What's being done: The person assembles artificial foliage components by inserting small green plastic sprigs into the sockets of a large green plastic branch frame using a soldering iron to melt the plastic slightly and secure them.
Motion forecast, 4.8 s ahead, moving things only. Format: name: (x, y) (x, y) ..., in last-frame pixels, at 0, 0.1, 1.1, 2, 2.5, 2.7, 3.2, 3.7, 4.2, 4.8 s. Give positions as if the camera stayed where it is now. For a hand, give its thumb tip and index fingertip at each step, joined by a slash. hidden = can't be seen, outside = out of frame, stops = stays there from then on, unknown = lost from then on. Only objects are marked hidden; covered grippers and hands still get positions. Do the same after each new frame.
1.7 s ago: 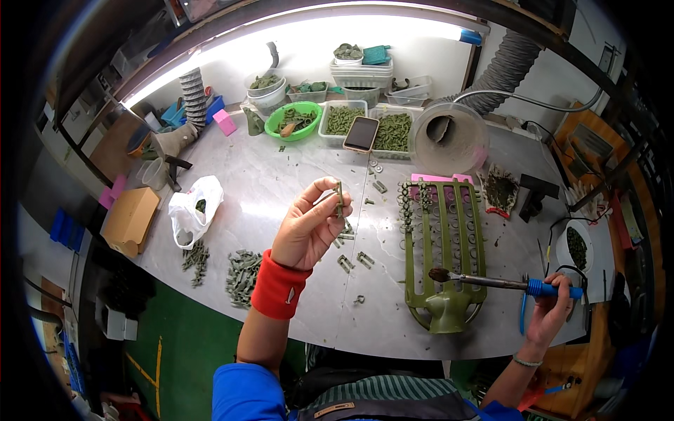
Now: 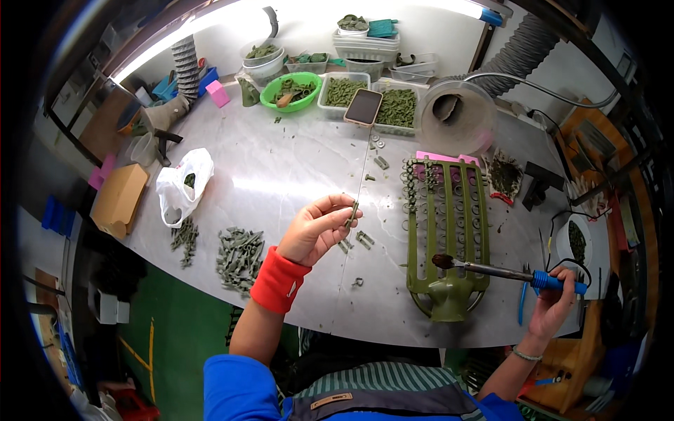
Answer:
small green plastic sprig: (352, 215) (351, 215) (345, 213) (347, 209) (348, 214) (343, 223) (337, 231) (340, 241) (343, 252) (347, 260)
left hand: (344, 212)/(352, 202) (344, 212)/(351, 202) (338, 212)/(348, 198) (343, 214)/(346, 198) (343, 217)/(348, 206) (339, 225)/(346, 212) (334, 237)/(340, 226) (338, 247)/(340, 240) (340, 260)/(346, 245) (348, 263)/(353, 256)

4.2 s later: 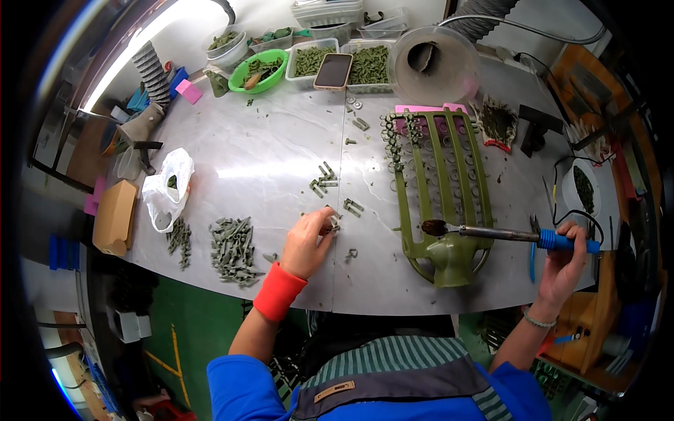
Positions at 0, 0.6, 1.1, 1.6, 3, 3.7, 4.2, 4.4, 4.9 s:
blue-handled soldering iron: (512, 236) (512, 236) (516, 236) (513, 231) (501, 143) (501, 145) (502, 142) (509, 149) (511, 167)
small green plastic sprig: (333, 224) (337, 232) (341, 241) (351, 211) (427, 115) (429, 115) (431, 117) (432, 117) hidden
left hand: (331, 233)/(334, 216) (338, 236)/(342, 227) (340, 241)/(344, 232) (343, 211)/(344, 199) (426, 115)/(432, 108) (425, 115)/(432, 108) (425, 116)/(432, 109) (424, 116)/(431, 108) (337, 177)/(343, 171)
right hand: (582, 233)/(571, 240) (582, 233)/(572, 240) (580, 233)/(571, 239) (580, 229)/(569, 235) (545, 147)/(534, 148) (543, 149)/(533, 149) (544, 148)/(533, 148) (551, 153)/(541, 152) (568, 172)/(558, 175)

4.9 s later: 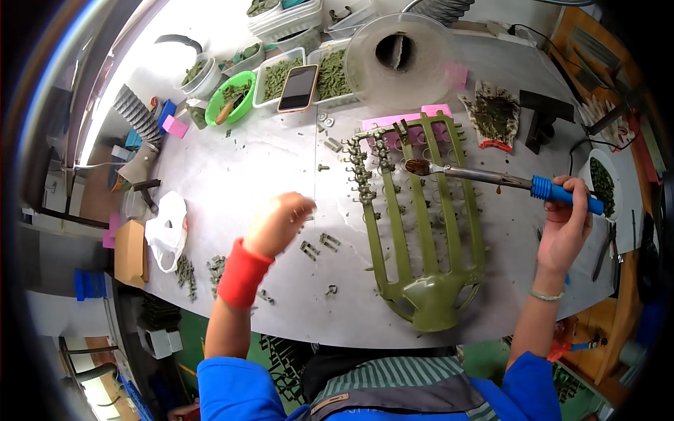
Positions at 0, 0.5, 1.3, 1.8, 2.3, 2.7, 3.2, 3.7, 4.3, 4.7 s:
blue-handled soldering iron: (508, 181) (512, 193) (502, 163) (495, 159) (503, 163) (512, 182) (506, 191) (508, 194) (512, 191) (504, 175)
small green plastic sprig: (330, 242) (322, 230) (403, 133) (402, 132) (405, 134) hidden hidden hidden hidden hidden
small green plastic sprig: (333, 144) (333, 144) (333, 144) (333, 144) (333, 144) (333, 144) (333, 144) (333, 144) (330, 142) (408, 143)
left hand: (308, 212)/(313, 205) (312, 235)/(325, 223) (400, 139)/(401, 126) (398, 138)/(402, 127) (400, 139)/(403, 127) (319, 144)/(317, 136) (299, 201)/(294, 192) (318, 157)/(311, 159) (327, 144)/(328, 131) (402, 151)/(407, 137)
right hand: (581, 184)/(569, 188) (582, 195)/(571, 198) (563, 164)/(550, 163) (554, 159)/(541, 159) (558, 163)/(547, 161) (580, 186)/(568, 187) (581, 192)/(568, 196) (584, 195)/(570, 199) (579, 192)/(569, 194) (567, 175)/(554, 175)

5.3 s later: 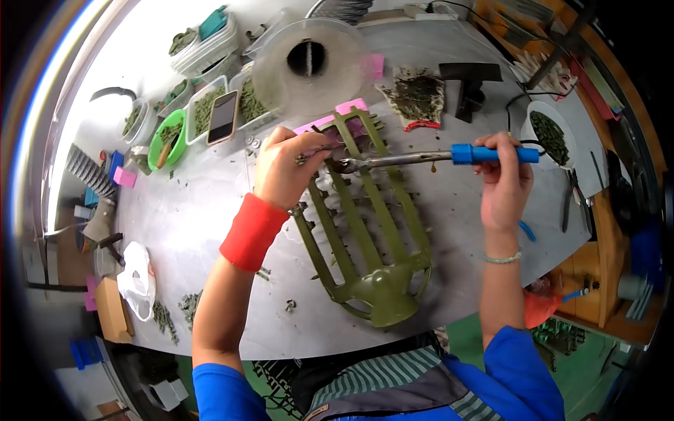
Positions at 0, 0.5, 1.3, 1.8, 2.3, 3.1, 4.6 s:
blue-handled soldering iron: (436, 157) (445, 172) (438, 162) (433, 159) (442, 164) (450, 181) (453, 179)
small green plastic sprig: (255, 227) (258, 226) (333, 157) (334, 157) (336, 158) hidden hidden
small green plastic sprig: hidden hidden hidden hidden hidden (253, 232) (329, 168)
left hand: (327, 154)/(328, 139) (258, 230)/(254, 218) (332, 164)/(334, 146) (332, 164)/(332, 149) (332, 164)/(332, 149) (247, 243)/(250, 227) (316, 171)/(315, 158)
right hand: (509, 140)/(495, 144) (525, 152)/(512, 159) (507, 146)/(493, 149) (499, 144)/(485, 147) (508, 149)/(495, 153) (531, 161)/(517, 168) (527, 160)/(514, 164)

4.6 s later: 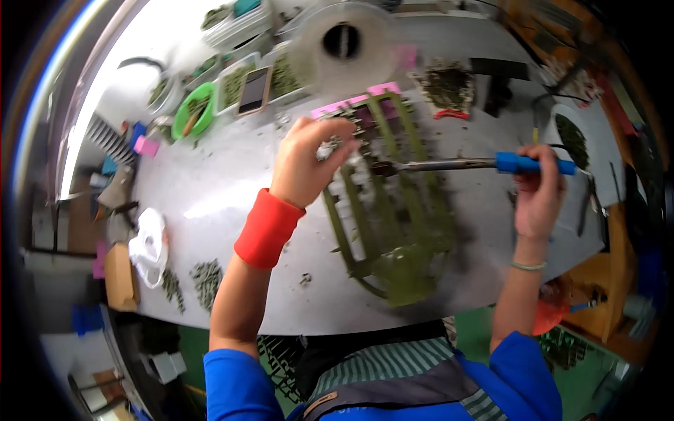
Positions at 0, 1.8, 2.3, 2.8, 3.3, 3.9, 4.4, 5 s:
blue-handled soldering iron: (475, 164) (463, 163) (487, 179) (479, 186) (486, 191) (475, 179) (472, 176) (494, 196)
small green plastic sprig: (286, 245) (286, 245) (286, 245) (281, 236) (292, 201) (371, 173) (370, 170) hidden
left hand: (342, 146)/(342, 132) (368, 163)/(368, 150) (313, 154)/(309, 145) (276, 246)/(285, 231) (291, 205)/(292, 181) (369, 176)/(370, 162) (368, 175)/(371, 161) (200, 278)/(193, 267)
right hand: (546, 152)/(534, 155) (526, 151)/(515, 154) (562, 170)/(549, 171) (558, 170)/(544, 175) (560, 178)/(549, 183) (543, 166)/(530, 172) (539, 165)/(527, 168) (569, 184)/(560, 190)

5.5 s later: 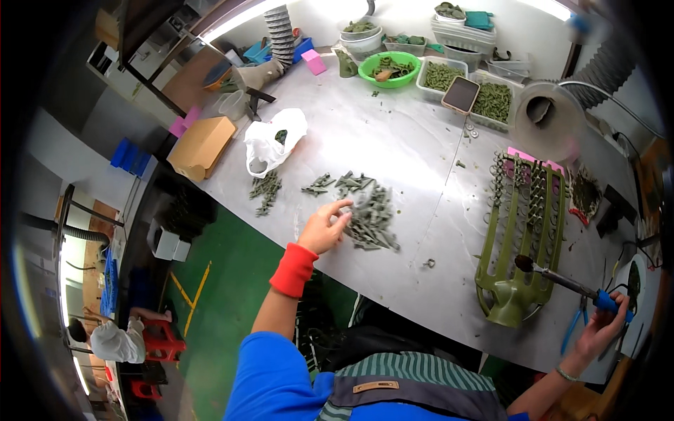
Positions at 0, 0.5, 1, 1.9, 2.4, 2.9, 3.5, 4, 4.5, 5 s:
blue-handled soldering iron: (579, 288) (581, 291) (579, 296) (578, 310) (574, 306) (582, 307) (584, 302) (583, 297) (582, 297) (576, 300)
large pile of gray-green plastic leaves: (366, 215) (378, 219) (378, 219) (378, 219) (378, 219) (378, 219) (379, 232) (370, 229) stops
small bunch of dark green sprigs: (266, 191) (266, 191) (266, 191) (266, 191) (266, 191) (266, 191) (266, 191) (266, 191) (278, 192) (362, 152)
dark green leafy sprig: hidden hidden (298, 182) (393, 193) (406, 172) stops
left hand: (350, 223)/(350, 209) (272, 186)/(260, 185) (301, 185)/(297, 181) (389, 199)/(391, 191) (403, 173)/(400, 163) (404, 242)/(405, 222) (364, 197)/(373, 189) (265, 197)/(249, 192) (285, 187)/(274, 180) (366, 141)/(360, 134)
right hand: (626, 302)/(619, 303) (629, 305)/(622, 305) (628, 312)/(623, 310) (625, 330)/(618, 331) (621, 325)/(613, 327) (627, 325)/(620, 326) (630, 317)/(626, 314) (631, 309)/(625, 308) (630, 312)/(623, 309) (626, 316)/(618, 318)

